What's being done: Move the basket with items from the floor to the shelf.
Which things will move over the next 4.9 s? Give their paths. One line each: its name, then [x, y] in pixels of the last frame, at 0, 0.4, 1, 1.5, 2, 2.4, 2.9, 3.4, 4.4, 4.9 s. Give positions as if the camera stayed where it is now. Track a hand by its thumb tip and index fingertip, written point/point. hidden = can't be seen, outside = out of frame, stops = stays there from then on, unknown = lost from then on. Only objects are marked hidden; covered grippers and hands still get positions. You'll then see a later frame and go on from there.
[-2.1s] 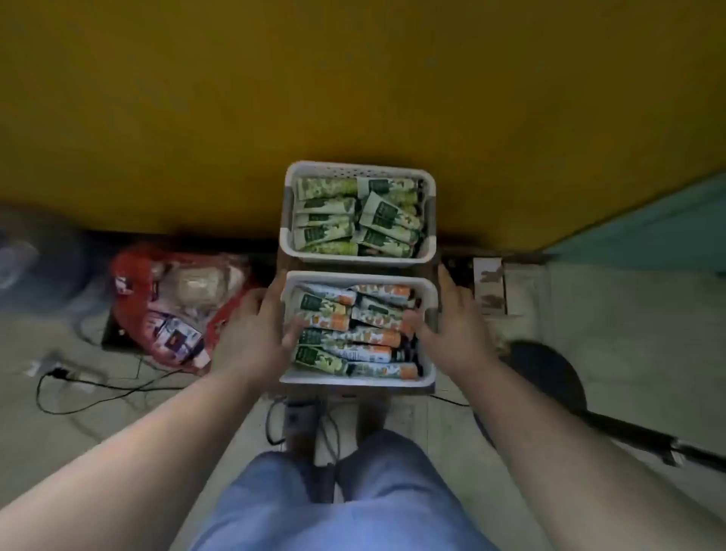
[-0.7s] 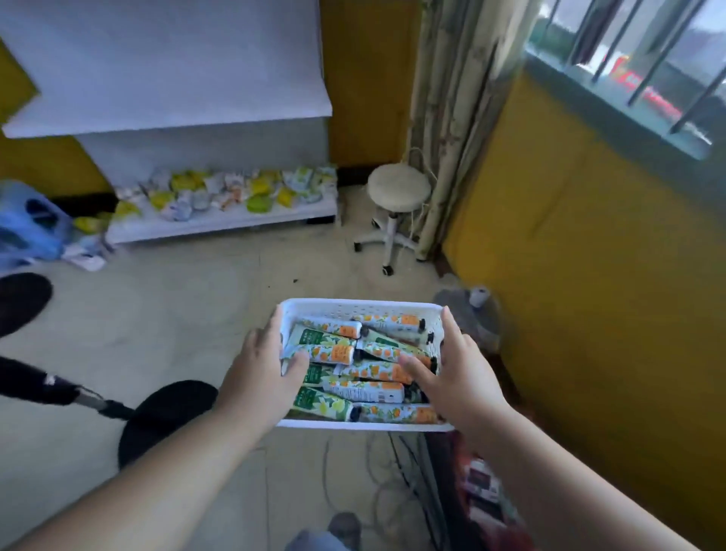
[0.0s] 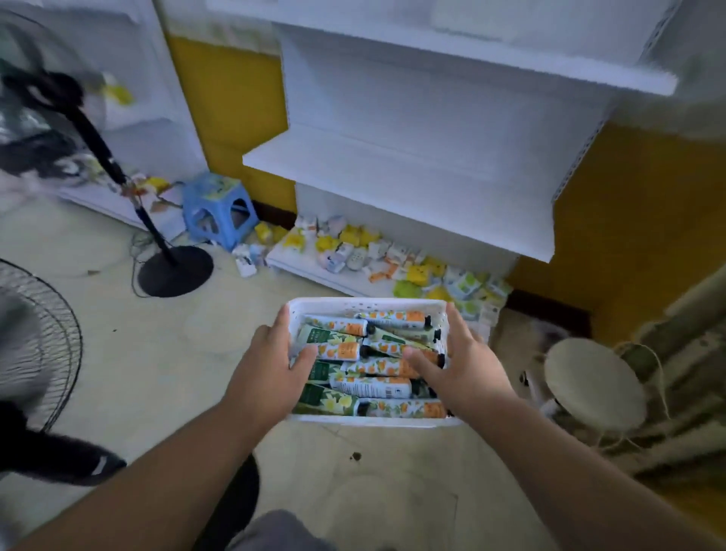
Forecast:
white basket of orange-patterned tubes: [369, 360] [281, 214] [123, 139] outside outside outside outside outside outside hidden
left hand: [312, 338]/[282, 297] [236, 199]/[212, 177] [78, 139]/[38, 129] outside outside outside outside outside outside outside
right hand: [403, 348]/[449, 295] [293, 190]/[325, 164] [126, 108]/[134, 96] outside outside outside outside outside outside outside

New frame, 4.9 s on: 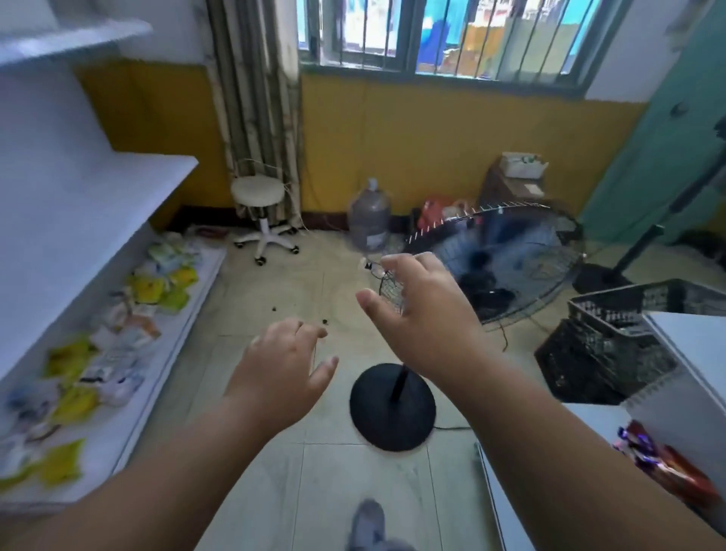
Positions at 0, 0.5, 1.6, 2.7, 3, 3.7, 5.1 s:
white basket of green tubes: [523, 166] [523, 166] [523, 166] [523, 166] [523, 166] [523, 166] [524, 126]
left hand: [337, 354]/[328, 329] [249, 194]/[242, 186] [423, 116]/[423, 115] [562, 115]/[558, 116] [563, 115]/[558, 115] [517, 151]/[508, 147] [526, 124]/[514, 118]
right hand: [358, 287]/[379, 253] [246, 108]/[261, 99] [453, 80]/[467, 79] [588, 91]/[594, 89] [582, 94]/[585, 91] [544, 147]/[548, 141] [535, 113]/[524, 102]

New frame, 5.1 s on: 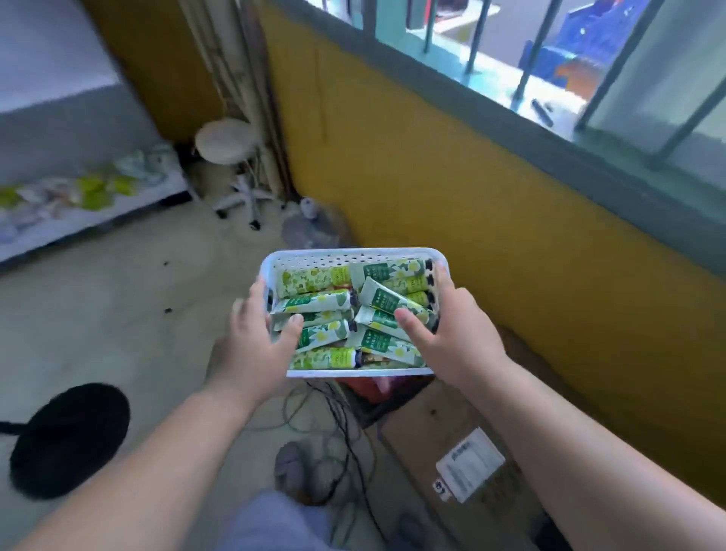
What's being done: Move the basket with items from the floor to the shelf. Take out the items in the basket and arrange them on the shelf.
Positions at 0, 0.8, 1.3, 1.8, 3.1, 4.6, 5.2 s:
white basket of green tubes: [354, 312] outside outside outside outside hidden hidden
left hand: [294, 315]/[262, 270] outside outside outside unknown
right hand: [397, 308]/[438, 249] outside outside outside unknown

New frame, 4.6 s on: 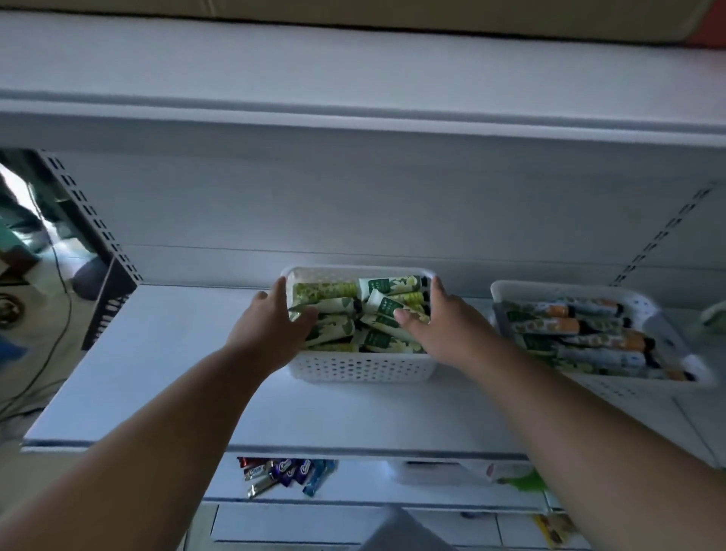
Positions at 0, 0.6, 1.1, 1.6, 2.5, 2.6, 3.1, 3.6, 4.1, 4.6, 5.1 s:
green floral hand cream tube: [391, 309] [379, 309] [410, 280] [488, 317] outside outside outside outside outside stops
green floral hand cream tube: [327, 307] [328, 307] [339, 300] [398, 305] outside outside outside outside outside [721, 333] [721, 333]
left hand: [313, 307]/[287, 279] [314, 307]/[318, 283] [322, 304]/[327, 292] [388, 311]/[394, 297] outside outside outside outside outside outside [664, 446]/[643, 421]
right hand: [396, 307]/[435, 272] [397, 302]/[397, 303] [411, 280]/[412, 281] [487, 289]/[468, 309] outside outside outside outside outside outside outside

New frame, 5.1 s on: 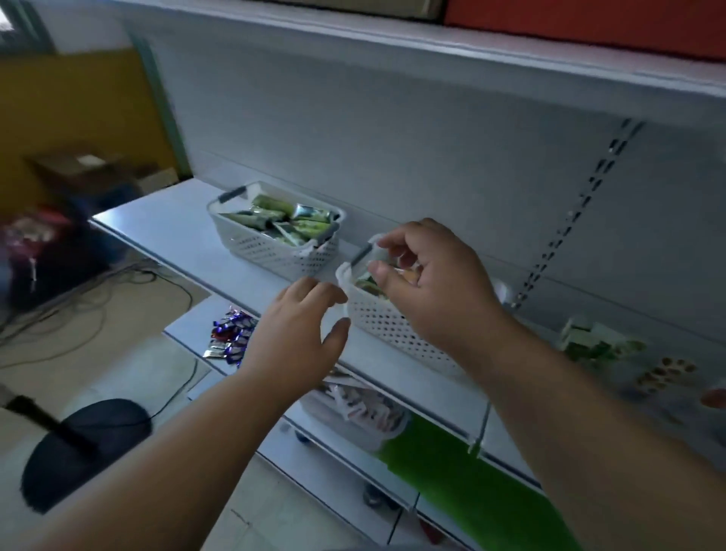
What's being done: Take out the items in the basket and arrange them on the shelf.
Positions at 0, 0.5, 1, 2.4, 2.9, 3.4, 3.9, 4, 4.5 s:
green floral hand cream tube: hidden hidden [292, 230] [470, 484] [725, 490] [632, 359] [596, 362] [610, 363] [612, 361]
green floral hand cream tube: hidden hidden [230, 198] [405, 377] [571, 393] [563, 362] [581, 373] [587, 371] [584, 365]
left hand: [346, 320]/[344, 300] [205, 247]/[208, 233] [223, 199]/[227, 193] [384, 397]/[434, 365] [567, 403]/[574, 384] [575, 350]/[579, 336] [586, 356]/[589, 343] [591, 353]/[597, 344] [593, 350]/[591, 336]
right hand: [371, 263]/[374, 246] [242, 187]/[252, 177] [285, 229]/[293, 230] [495, 399]/[488, 414] outside [650, 336]/[656, 344] [616, 348]/[616, 345] [635, 345]/[639, 330] outside

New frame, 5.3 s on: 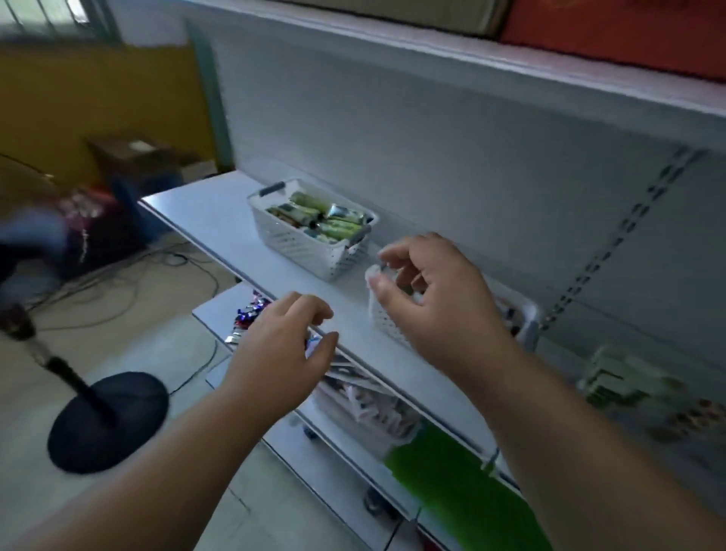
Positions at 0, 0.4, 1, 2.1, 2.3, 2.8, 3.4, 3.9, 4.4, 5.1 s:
green floral hand cream tube: hidden [243, 178] [282, 200] [291, 191] [295, 196] [405, 347] outside outside [708, 413] [644, 407]
green floral hand cream tube: hidden hidden hidden [329, 245] [323, 215] [390, 311] [603, 402] [625, 411] [604, 417] [643, 433]
left hand: [334, 333]/[330, 317] [209, 245]/[211, 234] [228, 190]/[233, 181] [317, 234]/[324, 231] [314, 211]/[319, 206] [392, 299]/[400, 287] [618, 393]/[613, 377] [635, 401]/[629, 384] [611, 407]/[606, 388] [608, 450]/[591, 425]
right hand: [374, 273]/[379, 261] [261, 188]/[268, 180] [282, 203]/[287, 195] [314, 176]/[313, 191] [321, 185]/[316, 190] [441, 324]/[435, 318] outside outside [713, 392]/[705, 379] [649, 395]/[643, 394]

